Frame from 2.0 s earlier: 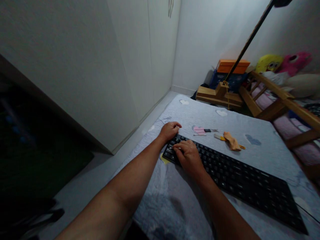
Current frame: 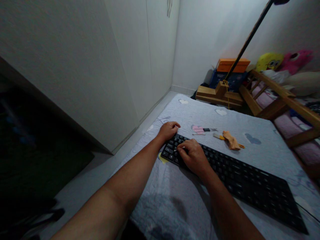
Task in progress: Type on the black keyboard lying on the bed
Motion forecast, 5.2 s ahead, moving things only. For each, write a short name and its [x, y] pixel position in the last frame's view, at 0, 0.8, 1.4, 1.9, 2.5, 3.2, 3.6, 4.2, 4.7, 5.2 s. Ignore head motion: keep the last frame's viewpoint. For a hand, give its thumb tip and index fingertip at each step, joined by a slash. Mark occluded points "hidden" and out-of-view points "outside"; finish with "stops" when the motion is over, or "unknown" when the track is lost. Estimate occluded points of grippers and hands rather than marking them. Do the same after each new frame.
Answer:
small cotton swab: [178, 149] [176, 153] [178, 149] [177, 152] [178, 149] [174, 148] [171, 149] [172, 148] [175, 148] [176, 147]
right hand: [179, 148]/[176, 152] [178, 151]/[175, 155] [179, 148]/[176, 152] [178, 150]/[176, 154] [179, 148]/[177, 152] [174, 148]/[171, 151] [171, 149]/[167, 149] [172, 147]/[168, 149] [176, 147]/[174, 151] [176, 147]/[175, 152]

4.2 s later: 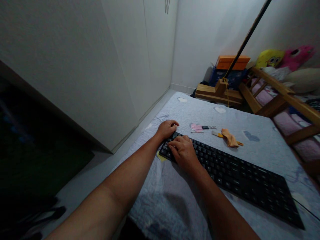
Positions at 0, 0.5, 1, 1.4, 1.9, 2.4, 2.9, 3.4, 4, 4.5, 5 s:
right hand: [170, 145]/[166, 147] [173, 145]/[171, 149] stops

